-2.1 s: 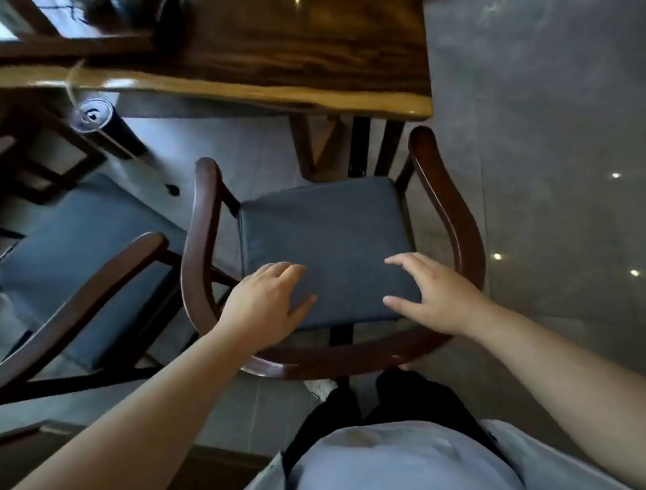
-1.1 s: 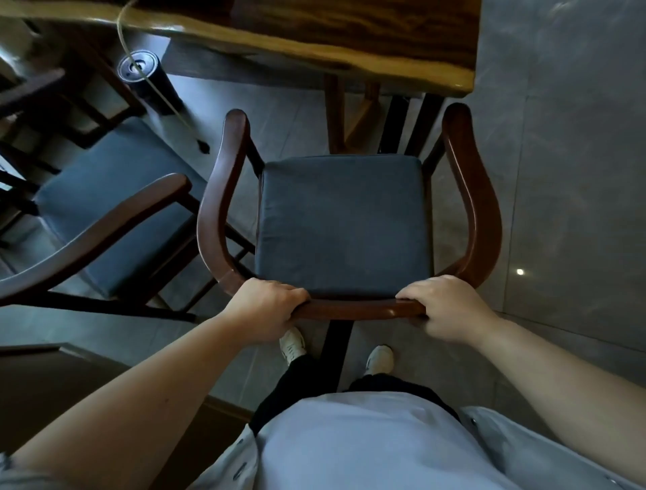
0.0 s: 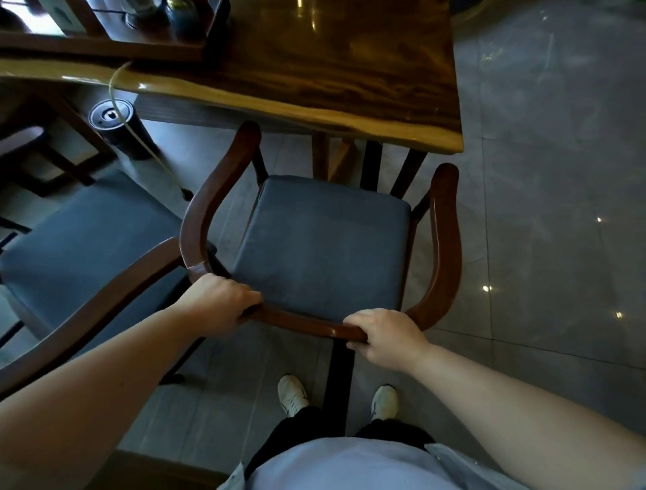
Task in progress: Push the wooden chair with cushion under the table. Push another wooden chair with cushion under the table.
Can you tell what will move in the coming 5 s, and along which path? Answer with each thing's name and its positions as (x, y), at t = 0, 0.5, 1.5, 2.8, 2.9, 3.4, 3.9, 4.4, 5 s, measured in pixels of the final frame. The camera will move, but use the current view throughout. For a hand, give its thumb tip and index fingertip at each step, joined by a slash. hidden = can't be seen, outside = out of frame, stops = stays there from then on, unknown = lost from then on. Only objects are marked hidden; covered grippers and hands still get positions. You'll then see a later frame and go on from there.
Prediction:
wooden armchair with blue-grey cushion: (325, 248) (332, 250) (349, 239) (315, 233) stops
wooden armchair with blue-grey cushion: (96, 258) (96, 258) (96, 258) (96, 258) (96, 258) (96, 258) (102, 260) (103, 260) (119, 252)
left hand: (253, 312)/(260, 309) (334, 339)/(334, 328) (400, 316)/(384, 305) (52, 391)/(20, 356) (38, 405)/(13, 363) outside outside outside outside
right hand: (347, 342)/(342, 325) (420, 340)/(407, 321) (465, 300)/(449, 290) (134, 327)/(85, 293) (123, 334)/(72, 301) (75, 337)/(25, 311) (56, 349)/(30, 328) (51, 369)/(51, 344) (112, 324)/(111, 309)

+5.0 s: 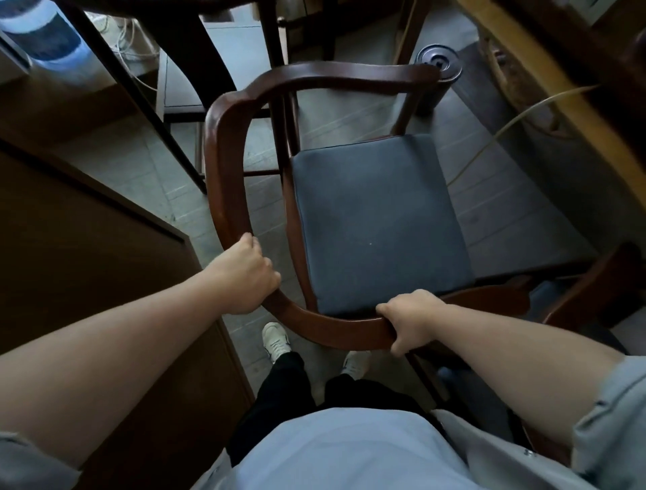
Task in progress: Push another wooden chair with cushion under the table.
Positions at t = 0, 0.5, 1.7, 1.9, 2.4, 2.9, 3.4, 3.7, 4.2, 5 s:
wooden armchair with blue-grey cushion: (378, 222) (401, 231) (388, 230) (383, 226) (392, 208) (398, 209) (405, 211) (416, 205) (415, 210) (426, 190)
left hand: (265, 288)/(268, 272) (333, 328)/(333, 318) (345, 329)/(321, 307) (328, 319)/(309, 301) (380, 309)/(348, 293) (328, 286)/(338, 256) (312, 251)/(312, 233) (346, 265)/(352, 249) (325, 218)/(322, 207) (321, 159)/(338, 145)
right hand: (390, 351)/(387, 323) (477, 370)/(461, 340) (446, 316)/(468, 341) (431, 313)/(453, 339) (470, 284)/(492, 307) (386, 298)/(415, 268) (364, 316)/(364, 286) (414, 324)/(412, 294) (401, 308)/(400, 279) (390, 263)/(401, 244)

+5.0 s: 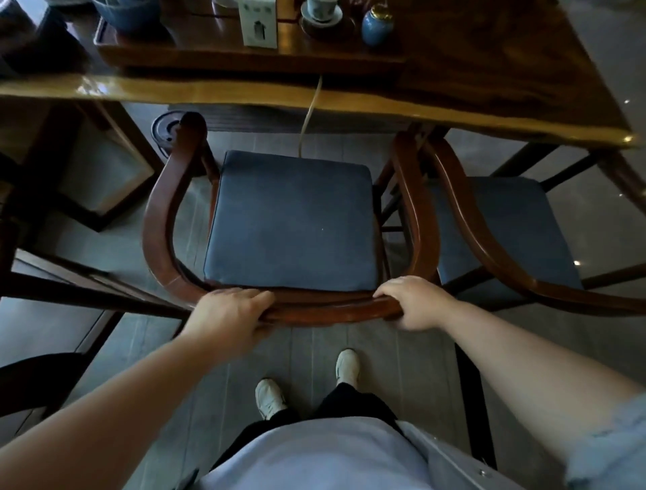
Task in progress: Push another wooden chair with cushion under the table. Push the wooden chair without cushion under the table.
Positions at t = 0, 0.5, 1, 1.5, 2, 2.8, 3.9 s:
wooden armchair with blue-grey cushion: (295, 220) (295, 223) (302, 226) (306, 207) stops
wooden chair without cushion: (45, 328) (45, 328) (45, 328) (45, 328) (45, 328) outside outside
left hand: (267, 333)/(264, 309) (319, 330)/(297, 319) (340, 340)/(326, 323) (294, 322)/(272, 307) (38, 410)/outside outside outside
right hand: (391, 321)/(374, 298) (401, 309)/(399, 297) (428, 308)/(416, 295) (347, 318)/(313, 269) (182, 323)/(133, 283) outside outside

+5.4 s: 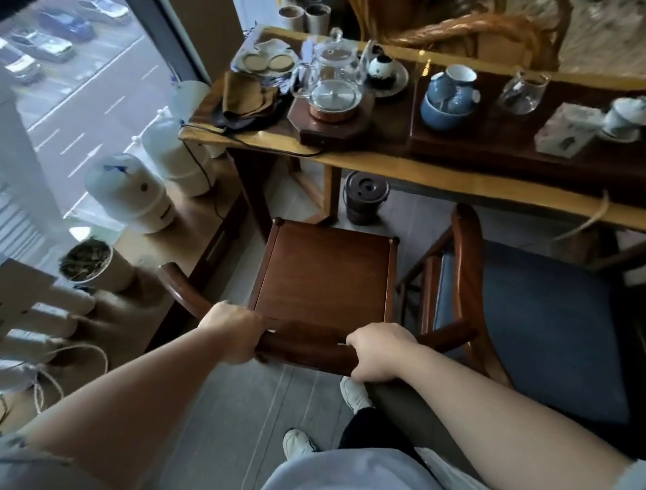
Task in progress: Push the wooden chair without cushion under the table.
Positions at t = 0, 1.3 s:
wooden chair without cushion: (326, 278) (343, 273)
left hand: (256, 339)/(262, 336) (273, 320)/(283, 313)
right hand: (357, 375)/(354, 362) (386, 358)/(396, 346)

